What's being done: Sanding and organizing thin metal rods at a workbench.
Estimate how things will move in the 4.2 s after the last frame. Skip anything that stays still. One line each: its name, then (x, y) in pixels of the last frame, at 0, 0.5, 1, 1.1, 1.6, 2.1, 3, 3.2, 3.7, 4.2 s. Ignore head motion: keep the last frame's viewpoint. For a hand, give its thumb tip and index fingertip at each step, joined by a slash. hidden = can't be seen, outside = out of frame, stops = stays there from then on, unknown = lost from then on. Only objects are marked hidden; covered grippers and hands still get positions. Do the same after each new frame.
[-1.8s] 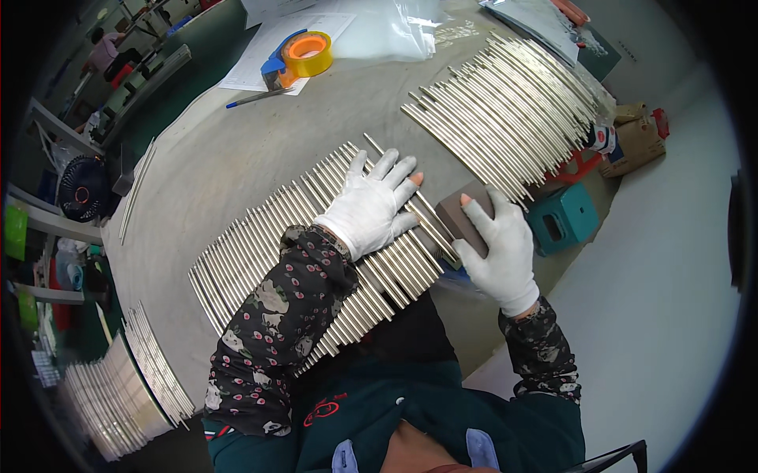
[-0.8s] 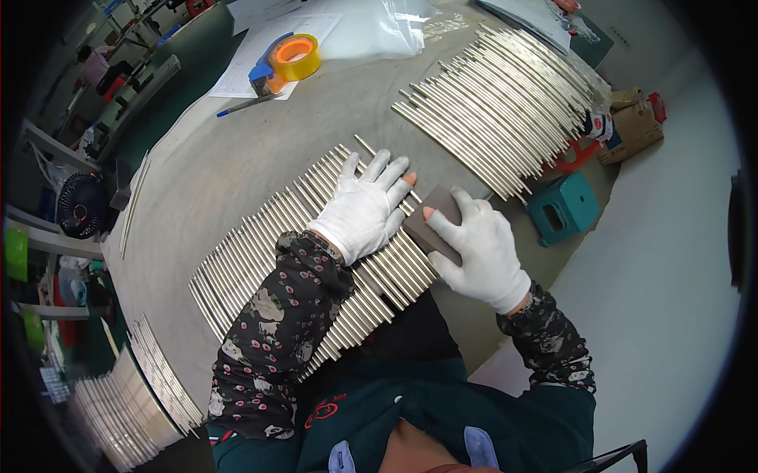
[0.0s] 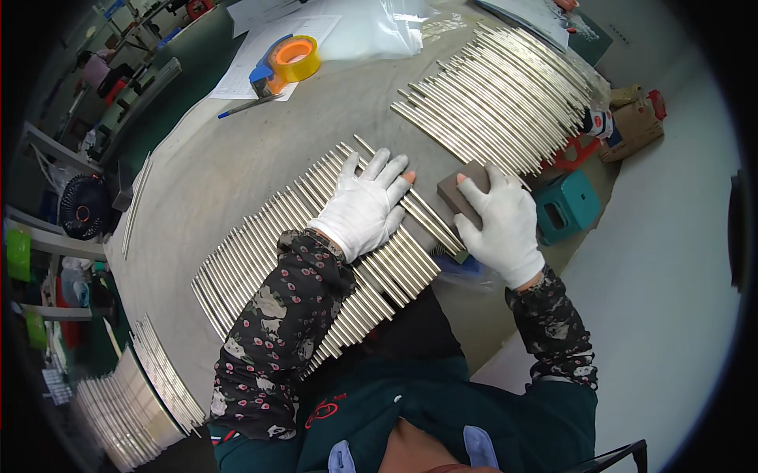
dark brown sanding block: (467, 195) (490, 213) (490, 251) (493, 257) (482, 272) (501, 262) (514, 257) (518, 255) (519, 242) (416, 216)
right hand: (462, 219)/(463, 180) (487, 238)/(496, 195) (489, 277)/(495, 233) (490, 283)/(497, 239) (479, 296)/(484, 254) (499, 286)/(506, 242) (511, 277)/(520, 238) (513, 275)/(524, 237) (514, 266)/(527, 223) (419, 242)/(411, 199)

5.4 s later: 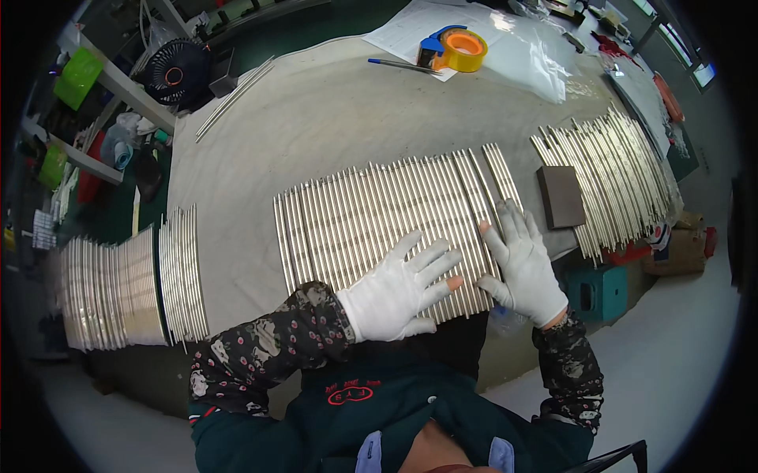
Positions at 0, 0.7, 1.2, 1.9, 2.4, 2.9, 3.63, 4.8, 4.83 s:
large batch of thin metal rods: (393, 240) (345, 256) (348, 256) (355, 253) (354, 253) (362, 246) (361, 246) (364, 238) (364, 238)
left hand: (428, 331)/(458, 278) (300, 339)/(295, 285) (270, 332)/(258, 262) (269, 324)/(255, 259) (276, 304)/(255, 243) (388, 186)/(387, 160) (378, 192)/(372, 173) (477, 193)/(470, 186) (477, 194)/(471, 187)
right hand: (474, 283)/(487, 221) (366, 337)/(357, 263) (417, 338)/(419, 265) (431, 337)/(434, 272) (427, 328)/(428, 290) (428, 323)/(429, 302) (422, 326)/(424, 323) (547, 202)/(584, 179) (547, 199)/(583, 175)

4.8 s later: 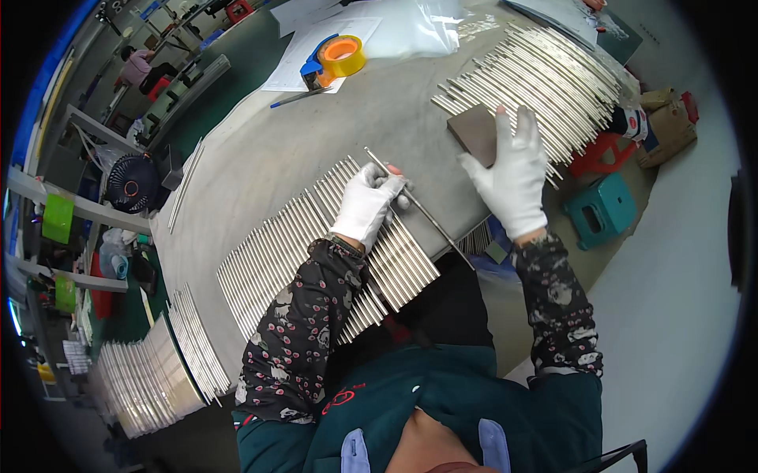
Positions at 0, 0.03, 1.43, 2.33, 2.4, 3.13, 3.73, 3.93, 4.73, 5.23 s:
dark brown sanding block: (475, 135) (476, 135) (456, 204) (477, 203) (486, 200) (474, 195) (461, 185) (465, 193) stops
single thin metal rod: (419, 208) (420, 208) (422, 202) (421, 206) (421, 208) (420, 209) (421, 196) (404, 192) (393, 204) (392, 206)
left hand: (402, 175)/(396, 171) (402, 176)/(397, 172) (408, 174)/(399, 176) (401, 175)/(396, 172) (401, 176)/(396, 173) (395, 179)/(391, 174) (397, 167)/(391, 163) (364, 163)/(342, 142) (400, 363)/(393, 312) (379, 370)/(368, 324)
right hand: (480, 150)/(504, 109) (480, 147)/(502, 106) (458, 221)/(463, 180) (461, 234)/(464, 192) (477, 221)/(485, 178) (454, 227)/(456, 187) (448, 212)/(458, 168) (428, 267)/(425, 226) (403, 317)/(380, 268) (407, 314)/(393, 252)

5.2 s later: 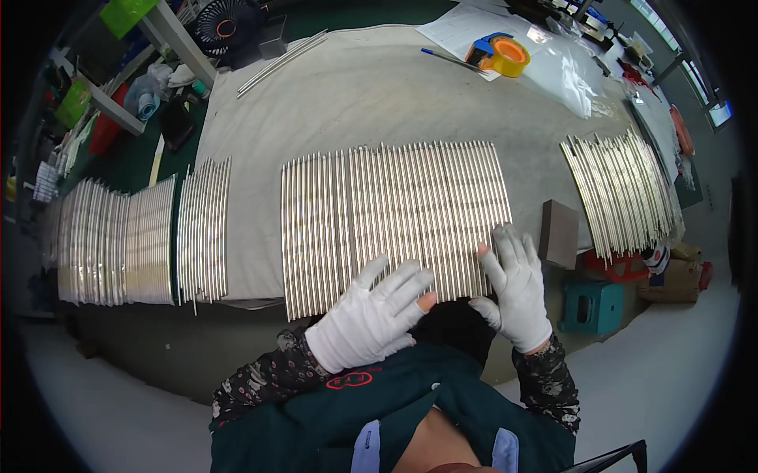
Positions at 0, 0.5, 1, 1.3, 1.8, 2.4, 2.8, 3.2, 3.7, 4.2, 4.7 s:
single thin metal rod: (507, 207) (505, 212) (520, 210) (526, 210) stops
left hand: (401, 347)/(430, 299) (303, 272)/(286, 225) stops
right hand: (465, 306)/(482, 245) (499, 295)/(517, 265) (497, 299)/(515, 277) (490, 300)/(508, 279) (485, 304)/(499, 284) (481, 310)/(494, 291) (477, 314)/(490, 293) (468, 317)/(477, 294) (460, 318)/(466, 292) (448, 324)/(450, 294) (438, 324)/(439, 296)

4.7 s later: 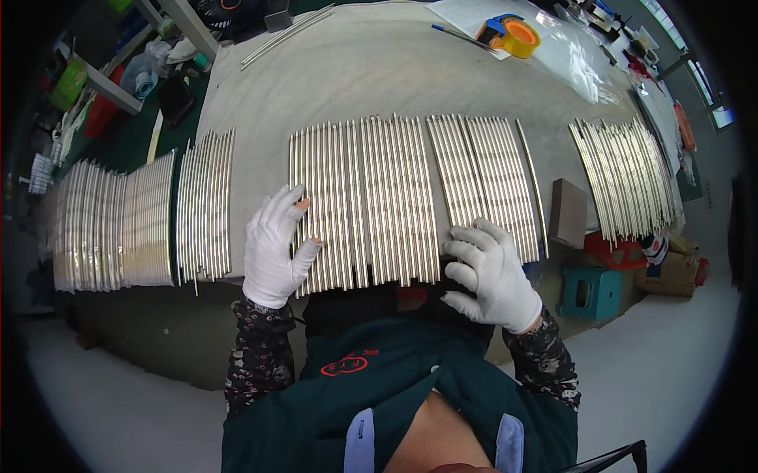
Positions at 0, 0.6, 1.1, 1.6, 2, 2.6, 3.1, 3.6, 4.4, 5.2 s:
large batch of thin metal rods: (412, 200) (408, 199) (410, 198) (409, 195) (407, 195) (402, 195) (397, 194) (391, 195) (398, 193) (403, 191)
left hand: (327, 240)/(302, 203) (330, 239)/(305, 202) (331, 241)/(306, 202) (312, 235)/(304, 203) (316, 237)/(304, 203) (316, 235)/(307, 201) (300, 232)/(305, 197) (293, 229)/(301, 198) unknown
right hand: (447, 301)/(449, 271) (433, 301)/(438, 274) (421, 301)/(420, 272) (414, 303)/(406, 269) (402, 301)/(395, 268) (384, 307)/(370, 273) (371, 309)/(355, 274) (360, 307)/(346, 272) (349, 301)/(336, 269) (337, 302)/(312, 263)

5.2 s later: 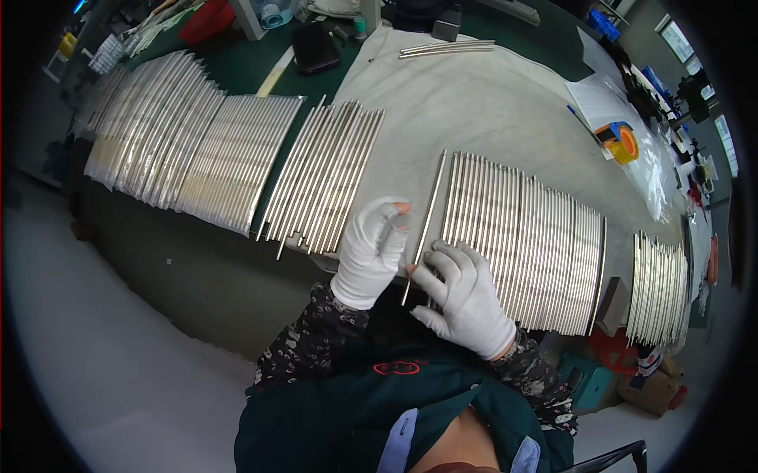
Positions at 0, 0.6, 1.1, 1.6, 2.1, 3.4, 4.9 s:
large batch of thin metal rods: (521, 245) (523, 245) (525, 247) hidden hidden (520, 248) (505, 244)
small batch of thin metal rods: (349, 181) (350, 174) (387, 191) (410, 193) (404, 195) (405, 203) (411, 219)
left hand: (402, 225)/(398, 205) (357, 226)/(345, 220) (340, 211)/(326, 200) (354, 221)/(342, 211) (344, 221)/(330, 212) (428, 135)/(426, 107) (454, 169)/(462, 140)

